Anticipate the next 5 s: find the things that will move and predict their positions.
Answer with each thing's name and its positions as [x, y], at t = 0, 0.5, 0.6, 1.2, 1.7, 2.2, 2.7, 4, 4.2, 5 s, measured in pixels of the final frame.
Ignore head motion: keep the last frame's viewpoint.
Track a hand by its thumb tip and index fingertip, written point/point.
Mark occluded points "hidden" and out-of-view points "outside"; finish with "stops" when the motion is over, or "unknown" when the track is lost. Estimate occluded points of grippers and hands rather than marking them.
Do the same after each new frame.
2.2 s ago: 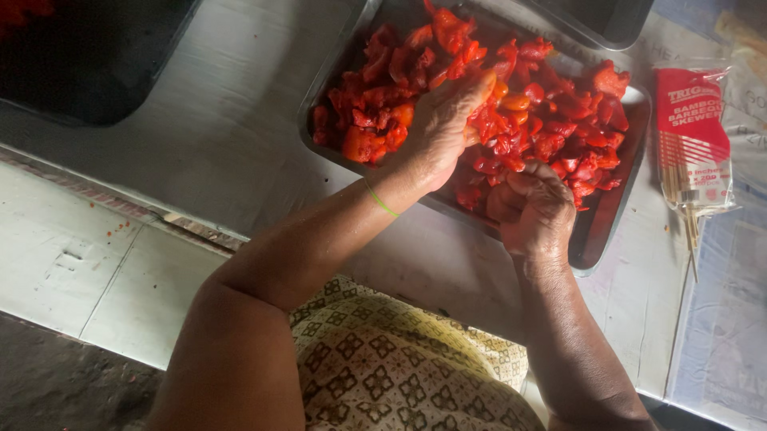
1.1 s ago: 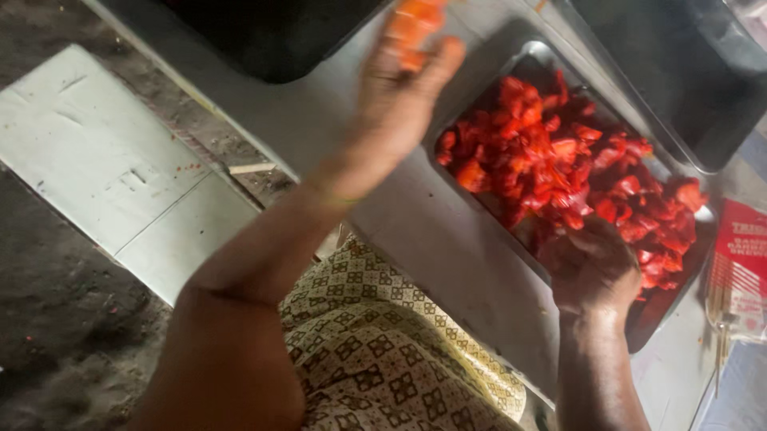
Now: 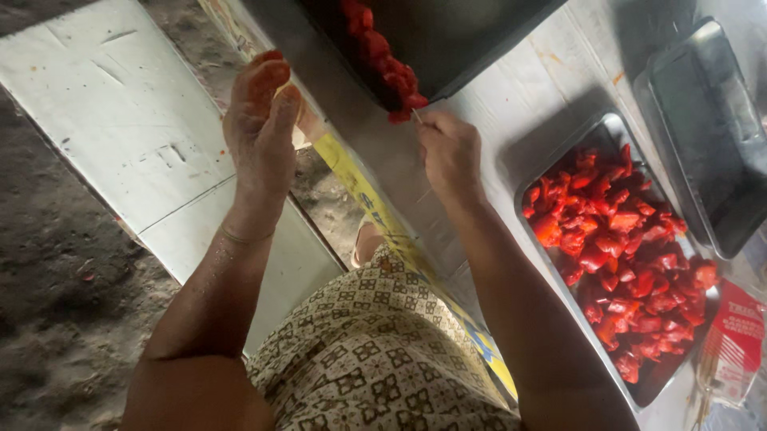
skewer loaded with red meat: [383, 60] [311, 59] stops
purple-blue and yellow rag: hidden hidden hidden [710, 312] outside [721, 328] outside outside outside outside
left hand: [289, 90]/[280, 63] [308, 85]/[299, 58] [310, 80]/[305, 52] [359, 47]/[373, 30] [532, 83]/[562, 102] [670, 252]/[694, 264] [682, 291]/[691, 288] outside/[743, 366] outside [647, 260]/[679, 284]
right hand: [422, 124]/[414, 124] [429, 156]/[441, 135] [443, 195]/[450, 172] [657, 228]/[670, 218] outside [633, 338]/[663, 313] [696, 271]/[710, 271] outside/[754, 344] outside [724, 400]/[735, 369]

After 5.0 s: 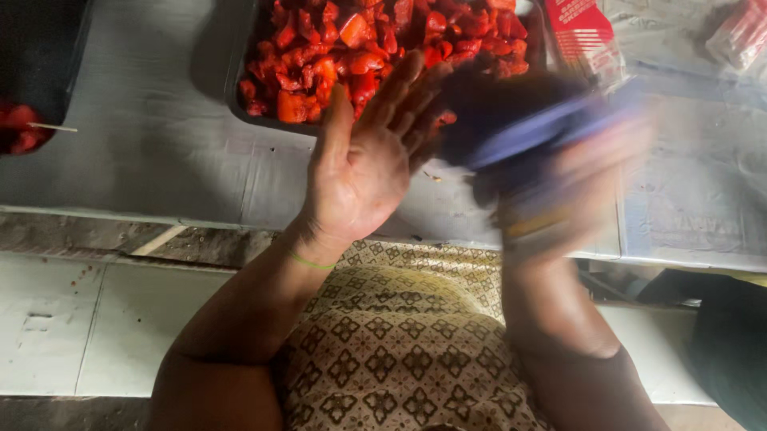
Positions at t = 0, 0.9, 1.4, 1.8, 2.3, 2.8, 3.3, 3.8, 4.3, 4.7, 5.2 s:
purple-blue and yellow rag: [527, 134] [367, 153] [579, 403] [516, 248] [717, 270] hidden [587, 203] [701, 144] [685, 136] outside [706, 164]
left hand: [325, 83]/[417, 57] [237, 176]/[218, 138] [326, 155]/[327, 130] [459, 185]/[499, 184] [616, 284]/[654, 195] [569, 134]/[583, 107] [506, 184]/[500, 166] [573, 270]/[575, 154] [479, 251]/[499, 189] [261, 122]/[233, 85] [242, 130]/[217, 108]
right hand: [473, 174]/[488, 116] [392, 185]/[391, 154] [577, 376]/[584, 393] [510, 289]/[520, 243] [637, 173]/[569, 123] [454, 274]/[456, 213] [490, 270]/[542, 211] [556, 136]/[601, 111] [588, 142]/[618, 125] outside [610, 140]/[624, 137]

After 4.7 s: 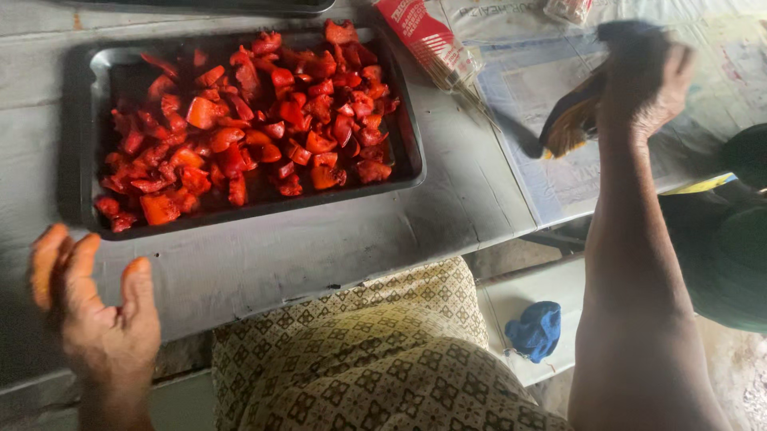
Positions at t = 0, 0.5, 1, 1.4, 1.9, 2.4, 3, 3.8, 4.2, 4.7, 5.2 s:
purple-blue and yellow rag: [599, 90] [539, 136] stops
bare bamboo skewer: hidden [487, 106] [483, 80] [480, 55] [475, 17] hidden hidden [488, 24] [478, 25] hidden hidden
left hand: [145, 264]/[97, 248] [134, 276]/[97, 270] [128, 294]/[90, 289] [156, 288]/[123, 279] [156, 288]/[135, 278] [310, 192]/[306, 180] [291, 102]/[295, 85] [245, 114]/[245, 102] unknown
right hand: [622, 55]/[640, 33] [492, 122]/[502, 113] [577, 167]/[582, 171] [568, 94]/[573, 113] [492, 22]/[477, 37] [503, 21]/[513, 50] [493, 31]/[511, 61] [491, 33]/[494, 54] [481, 37]/[488, 57] [484, 40]/[490, 61] [481, 41]/[480, 50]

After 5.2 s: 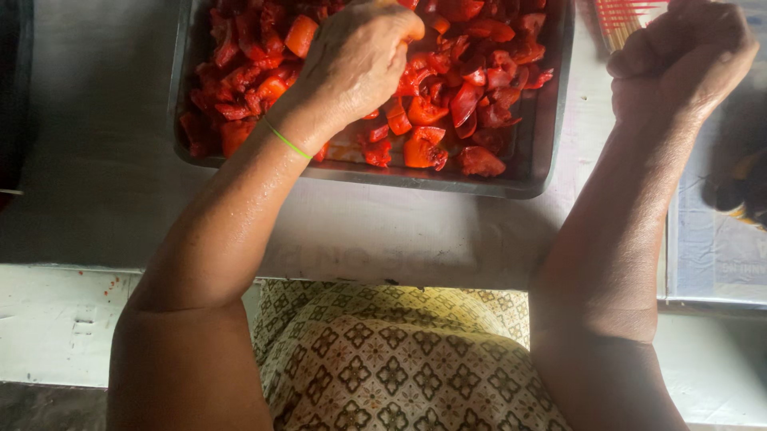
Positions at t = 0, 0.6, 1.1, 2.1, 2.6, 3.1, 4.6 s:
left hand: [400, 34]/[411, 29] [441, 67]/[437, 67] [434, 59]/[441, 53] [328, 42]/[325, 32] [254, 54]/[234, 10] outside [189, 92]/[187, 59]
right hand: [695, 13]/[689, 26] [700, 11]/[687, 33] [692, 21]/[685, 40] [678, 5]/[679, 30] [671, 20]/[673, 46] [710, 13]/[683, 38] [656, 61]/[659, 64]

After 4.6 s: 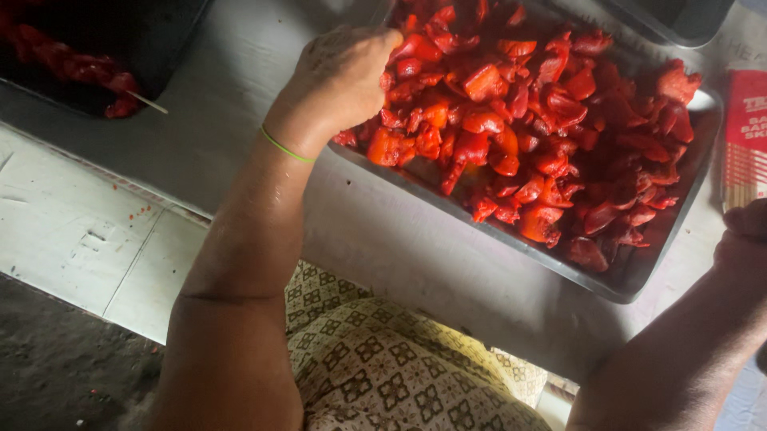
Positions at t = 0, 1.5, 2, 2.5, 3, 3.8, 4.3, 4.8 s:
left hand: [373, 75]/[389, 50] [478, 110]/[501, 78] [551, 78]/[560, 67] [611, 72]/[593, 58] [621, 106]/[627, 102] [531, 41]/[539, 33] [563, 121]/[555, 105] [553, 89]/[560, 79]
right hand: [735, 217]/[737, 221] outside outside outside outside outside outside outside

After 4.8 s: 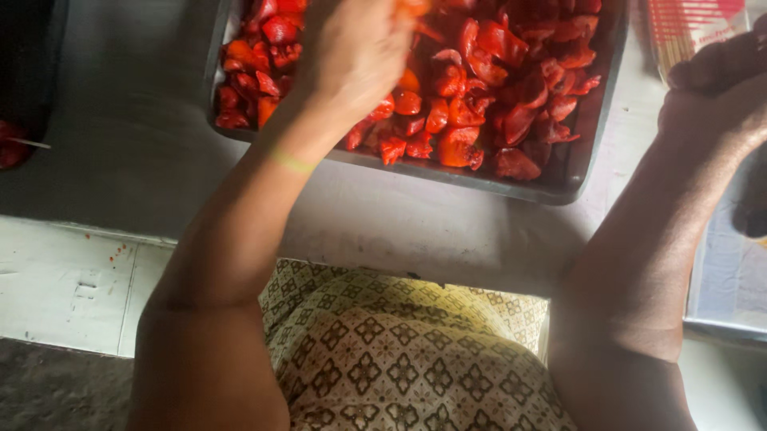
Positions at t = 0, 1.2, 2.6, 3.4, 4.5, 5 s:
bare bamboo skewer: hidden hidden hidden outside [395, 52] [396, 50]
red marinated meat piece: hidden [302, 5] hidden outside outside outside
left hand: [406, 9]/outside outside [377, 110]/[354, 86] outside outside outside
right hand: outside/[756, 45] [733, 14]/[715, 39] [705, 27]/[673, 40] [642, 23]/[642, 45] [472, 110]/[466, 108] [465, 113]/[463, 109]

